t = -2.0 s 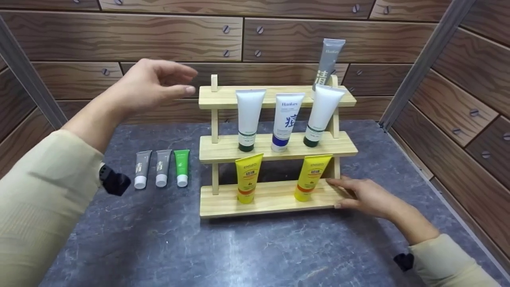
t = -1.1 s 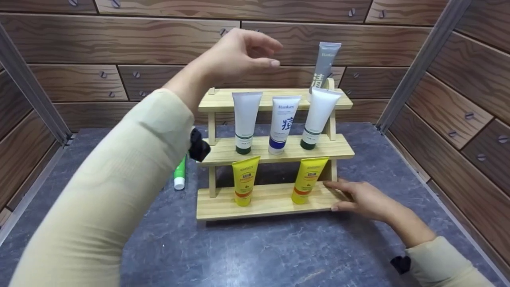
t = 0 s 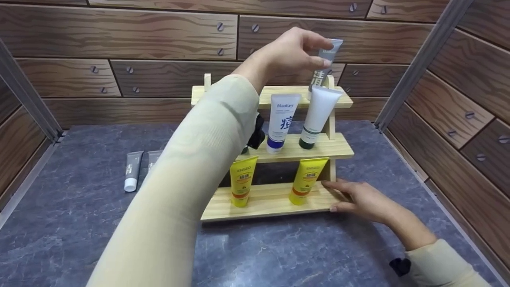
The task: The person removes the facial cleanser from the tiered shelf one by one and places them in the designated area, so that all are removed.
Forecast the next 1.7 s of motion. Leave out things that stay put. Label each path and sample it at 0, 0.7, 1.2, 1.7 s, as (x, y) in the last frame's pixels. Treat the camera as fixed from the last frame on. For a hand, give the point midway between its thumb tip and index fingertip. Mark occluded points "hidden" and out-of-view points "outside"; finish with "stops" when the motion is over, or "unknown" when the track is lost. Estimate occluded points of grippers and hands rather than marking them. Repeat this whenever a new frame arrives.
gray cleanser tube with white cap: (324, 68) (323, 67) (324, 67) (318, 57)
left hand: (337, 64) (340, 73) (338, 78) (332, 67)

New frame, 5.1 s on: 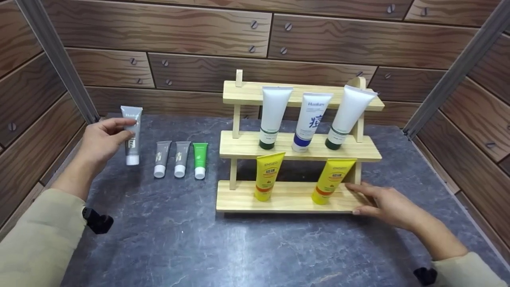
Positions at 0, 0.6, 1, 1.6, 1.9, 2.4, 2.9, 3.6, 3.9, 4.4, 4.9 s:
gray cleanser tube with white cap: (132, 136) (135, 144) (135, 149) (140, 155) (142, 156) (143, 158) stops
left hand: (145, 132) (148, 139) (148, 144) (154, 151) (156, 153) (156, 154) (158, 155) (159, 155) (155, 155) (155, 156) (150, 144)

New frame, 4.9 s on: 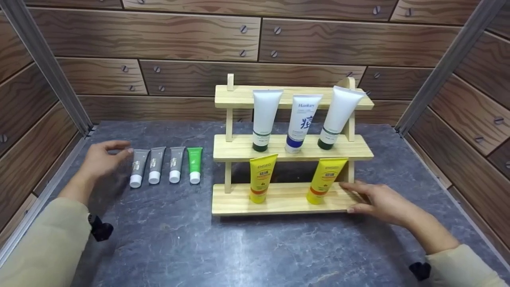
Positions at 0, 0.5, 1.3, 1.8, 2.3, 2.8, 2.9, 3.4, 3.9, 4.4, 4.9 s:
white cleanser tube with dark green cap: (265, 120) (265, 120) (265, 120) (265, 120) (265, 120) (266, 119) (265, 118) (252, 117) (227, 118) (181, 124) (148, 129)
left hand: (144, 150) (180, 127) (248, 126) (272, 125) (278, 129) (277, 128) (277, 127) (265, 121) (241, 121) (195, 127) (164, 130)

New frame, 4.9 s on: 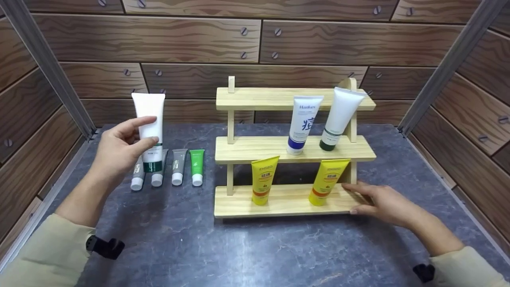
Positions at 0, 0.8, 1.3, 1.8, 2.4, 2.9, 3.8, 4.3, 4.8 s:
white cleanser tube with dark green cap: (151, 132) (126, 140) (112, 147) (108, 152) (110, 161) (118, 164) (125, 168) stops
left hand: (166, 133) (140, 139) (128, 144) (124, 150) (126, 157) (133, 160) (138, 164) (134, 164) (132, 164)

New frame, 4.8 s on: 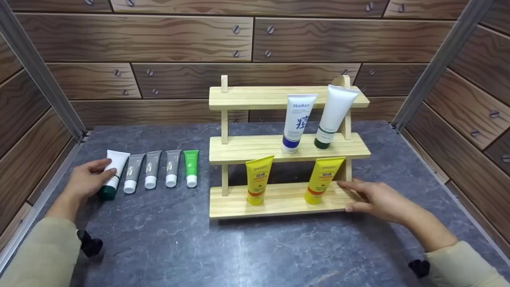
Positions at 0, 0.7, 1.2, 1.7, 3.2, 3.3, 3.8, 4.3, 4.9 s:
white cleanser tube with blue band and lettering: (296, 123) (296, 123) (296, 123) (296, 123) (296, 123) (296, 123) (295, 122) (287, 121) (269, 120)
left hand: (125, 167) (121, 158) (145, 140) (193, 128) (306, 125) (308, 126) (309, 127) (296, 122) (277, 120)

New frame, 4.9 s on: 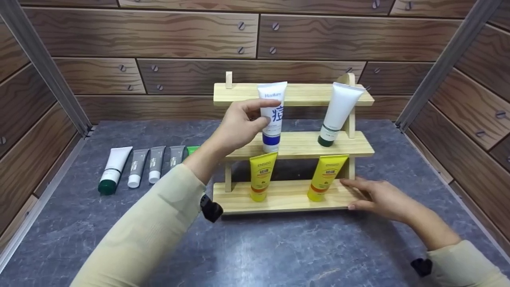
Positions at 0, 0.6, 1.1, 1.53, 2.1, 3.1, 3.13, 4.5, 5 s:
white cleanser tube with blue band and lettering: (273, 117) (241, 109) (210, 115) (193, 129) (185, 153) (185, 185) (185, 185) (188, 205) (192, 209)
left hand: (281, 117) (251, 110) (219, 114) (200, 123) (193, 145) (195, 175) (195, 176) (200, 192) (205, 196)

